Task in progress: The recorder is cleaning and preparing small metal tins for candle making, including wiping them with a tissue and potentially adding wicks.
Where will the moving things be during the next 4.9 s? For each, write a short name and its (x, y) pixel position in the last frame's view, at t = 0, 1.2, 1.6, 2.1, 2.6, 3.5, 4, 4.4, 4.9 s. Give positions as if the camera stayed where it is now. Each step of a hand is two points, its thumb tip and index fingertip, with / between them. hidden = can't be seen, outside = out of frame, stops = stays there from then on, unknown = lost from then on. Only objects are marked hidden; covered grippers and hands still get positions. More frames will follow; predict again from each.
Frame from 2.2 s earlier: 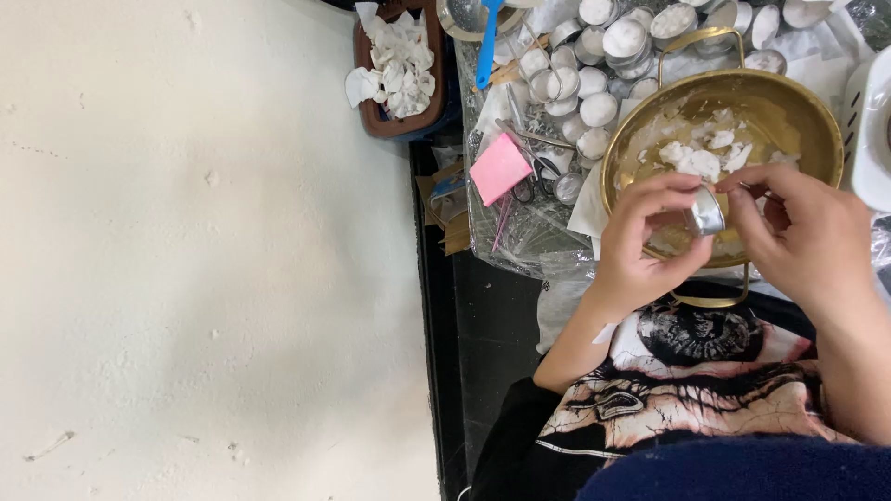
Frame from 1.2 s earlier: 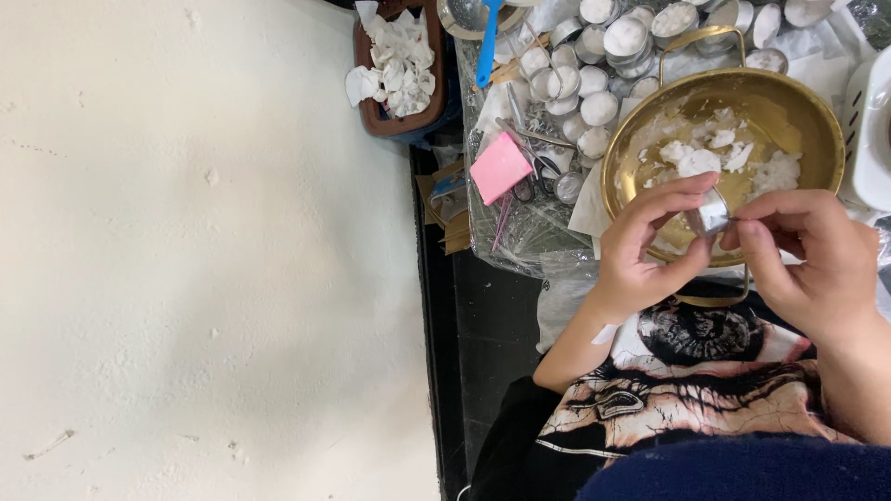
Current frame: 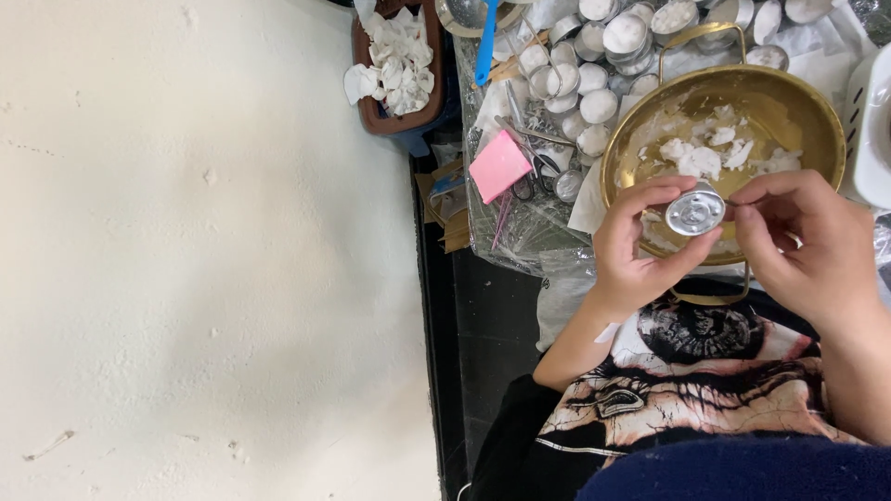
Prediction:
small metal tealight tin: (695, 212) (704, 226) (696, 236) (690, 229) (693, 206) (723, 193) outside (881, 16) outside
thin metal pick with pink handle: (728, 203) (732, 218) (726, 230) (737, 210) (747, 190) (771, 204) hidden hidden hidden
left hand: (713, 235)/(674, 195) (711, 253)/(707, 194) (692, 259)/(708, 195) (682, 248)/(705, 190) (714, 232)/(694, 178) (698, 221)/(699, 161) (793, 49)/outside outside outside
right hand: (743, 208)/(754, 194) (747, 214)/(751, 206) (739, 229)/(740, 213) (786, 194)/(747, 164) (733, 199)/(753, 206) (710, 223)/(750, 171) outside (880, 48)/outside outside

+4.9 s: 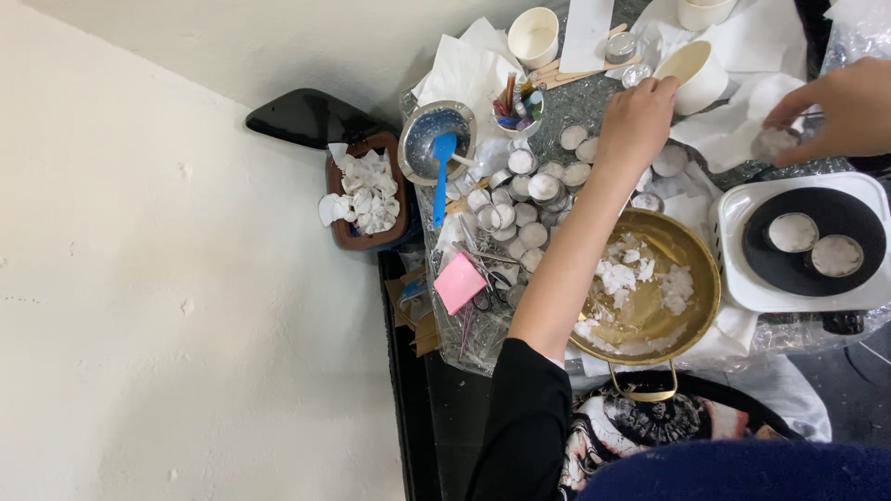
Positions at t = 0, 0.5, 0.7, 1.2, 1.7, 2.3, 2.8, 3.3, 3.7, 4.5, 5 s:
small metal tealight tin: (777, 142) (716, 180) (665, 212) (579, 266) (587, 265) (597, 257) (586, 260) (642, 171) (611, 116) (594, 133) (594, 133)
small metal tealight tin: (615, 141) (615, 141) (615, 141) (615, 141) (615, 141) (615, 141) (615, 141) (615, 141) (615, 141) (630, 135) (587, 344)
white tissue: (732, 125) (711, 150) (660, 218) (620, 227) (610, 202) (620, 257) (598, 263) (533, 247) (536, 292) (517, 323) (522, 326)
thin metal pick with pink handle: hidden hidden (739, 161) (668, 217) (657, 236) (662, 233) (638, 240) hidden hidden hidden (685, 339)
white paper cup: (692, 77) (707, 101) stops
left hand: (678, 95)/(676, 84) (685, 138)/(696, 111) (632, 184)/(661, 175) (615, 224)/(630, 195) (611, 214)/(631, 206) (611, 223)/(635, 216) (603, 231)/(612, 219) (518, 236)/(528, 216) (528, 282)/(530, 256) (532, 301)/(518, 277) (618, 330)/(572, 275)

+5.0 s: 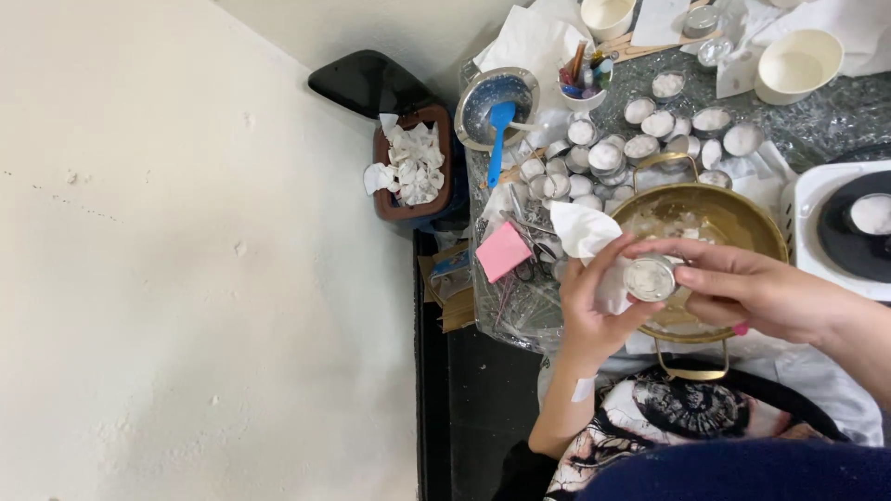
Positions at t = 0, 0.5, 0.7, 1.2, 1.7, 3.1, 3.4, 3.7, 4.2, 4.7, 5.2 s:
small metal tealight tin: (649, 278) (650, 283) (646, 284) (662, 278) (674, 278) (674, 285) (675, 284) (670, 286) (679, 288) (691, 286) (686, 292)
white tissue: (590, 241) (617, 245) (610, 257) (614, 253) (623, 254) (624, 255) (631, 256) (632, 256) (631, 250) (627, 255) (639, 249)
thin metal pick with pink handle: (735, 317) (730, 284) (744, 292) (725, 326) (720, 332) (704, 286) (703, 291) (714, 290) hidden hidden hidden
left hand: (666, 298)/(622, 239) (683, 292)/(657, 250) (675, 291)/(646, 255) (682, 293)/(649, 253) (690, 301)/(669, 257) (689, 302)/(676, 260) (689, 305)/(676, 265) (683, 309)/(674, 266) (678, 308)/(683, 272) (681, 313)/(671, 262) (693, 325)/(680, 269)
right hand: (676, 262)/(640, 254) (729, 243)/(687, 245) (759, 239)/(739, 266) (702, 265)/(678, 257) (711, 271)/(681, 268) (722, 291)/(711, 277) (721, 296)/(708, 284) (731, 303)/(721, 289) (712, 284)/(709, 270) (717, 309)/(708, 263) (710, 319)/(706, 278)

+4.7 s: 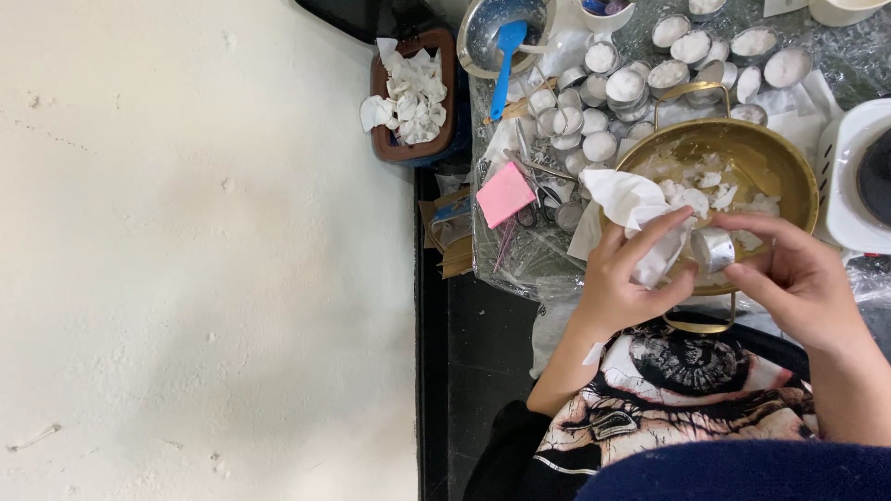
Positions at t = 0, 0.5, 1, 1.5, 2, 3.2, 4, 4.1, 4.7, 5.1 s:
small metal tealight tin: (713, 249) (704, 257) (666, 255) (651, 249) (670, 256) (681, 263) (683, 255) stops
white tissue: (638, 212) (652, 205) (661, 201) (707, 229) (715, 231) (700, 217) (686, 210) (688, 208) (680, 206) (682, 204)
thin metal pick with pink handle: hidden hidden hidden (775, 277) (748, 252) (714, 272) (704, 280) (703, 280) (704, 272) (705, 283)
left hand: (692, 276)/(686, 220) (703, 289)/(696, 228) (677, 282)/(671, 237) (615, 255)/(672, 245) (638, 264)/(690, 253) (667, 290)/(695, 247) (682, 283)/(690, 238) stops
right hand: (731, 271)/(726, 222) (723, 283)/(723, 238) (757, 266)/(752, 246) (736, 267)/(736, 259) (760, 259)/(772, 241) (727, 281)/(734, 267) (717, 286)/(721, 271) (717, 286)/(721, 271) (718, 282)/(722, 266) (719, 293)/(715, 274)

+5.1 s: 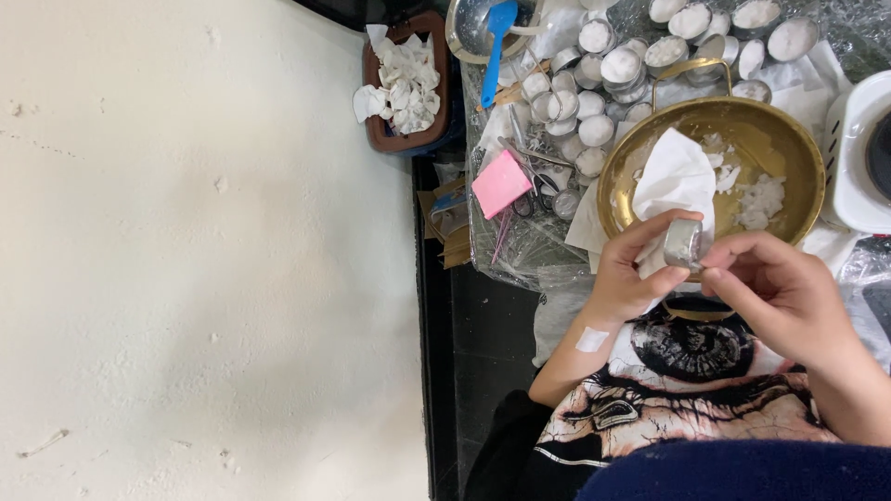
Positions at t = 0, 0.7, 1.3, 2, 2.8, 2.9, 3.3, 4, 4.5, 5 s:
small metal tealight tin: (684, 242) (701, 255) (712, 254) (705, 249) (780, 103) outside outside outside outside outside
white tissue: (675, 188) (658, 190) (653, 200) (629, 208) (543, 206) (557, 198) (574, 206) (577, 210) (574, 208) (592, 204)
left hand: (683, 270)/(687, 226) (696, 282)/(695, 232) (707, 277)/(689, 228) (706, 273)/(691, 232) (613, 237)/(584, 202) (625, 233)/(598, 199) (630, 241)/(611, 208) (633, 246)/(613, 213) (629, 244)/(610, 212) (639, 244)/(629, 223)
right hand: (716, 278)/(712, 259) (736, 265)/(735, 241) (735, 279)/(732, 246) (736, 272)/(739, 243) (802, 99)/(803, 75) (775, 25)/(779, 17) outside unknown

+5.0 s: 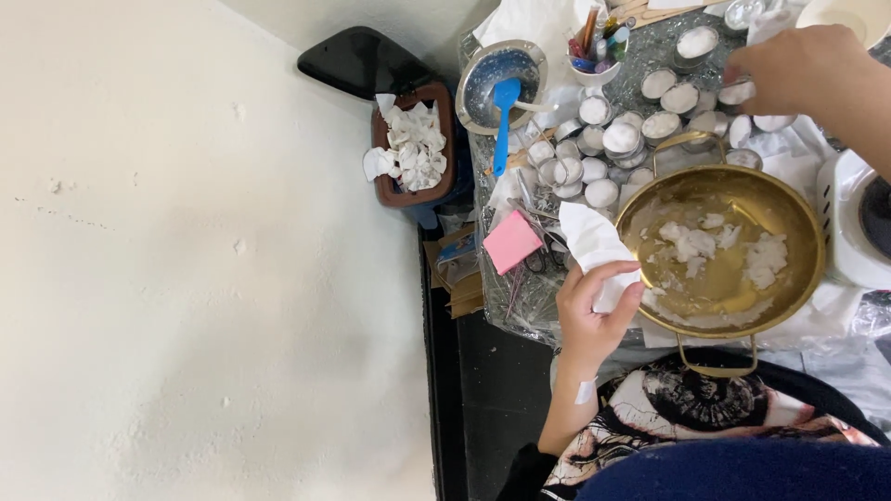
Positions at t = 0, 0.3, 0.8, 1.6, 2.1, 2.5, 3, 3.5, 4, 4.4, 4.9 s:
small metal tealight tin: (737, 92) (756, 76) (661, 318) (683, 324) (674, 311) (678, 309) (682, 303) (689, 306) (697, 312) stops
white tissue: (596, 246) (596, 247) (606, 216) (624, 236) (635, 230) (674, 222) (675, 223) (685, 231) (707, 257) (715, 269) (726, 278)
thin metal pick with pink handle: hidden (757, 61) (770, 277) (718, 258) (699, 282) (701, 279) (695, 291) hidden hidden hidden (711, 309)
left hand: (641, 284)/(631, 265) (641, 286)/(632, 266) (686, 279)/(643, 221) (693, 286)/(669, 250) (700, 290)/(670, 263) (706, 293)/(677, 260) (710, 297)/(678, 261) (713, 307)/(688, 266) (717, 326)/(704, 286) (712, 332)/(692, 282) (710, 335)/(702, 285)
right hand: (752, 112)/(737, 76) (755, 99)/(753, 55) (683, 257)/(645, 236) (738, 267)/(735, 256) (715, 296)/(713, 280) (712, 285)/(717, 281) (708, 291)/(709, 284) (719, 287)/(719, 283) (724, 301)/(721, 295) (718, 311)/(714, 303) (724, 308)/(730, 306)

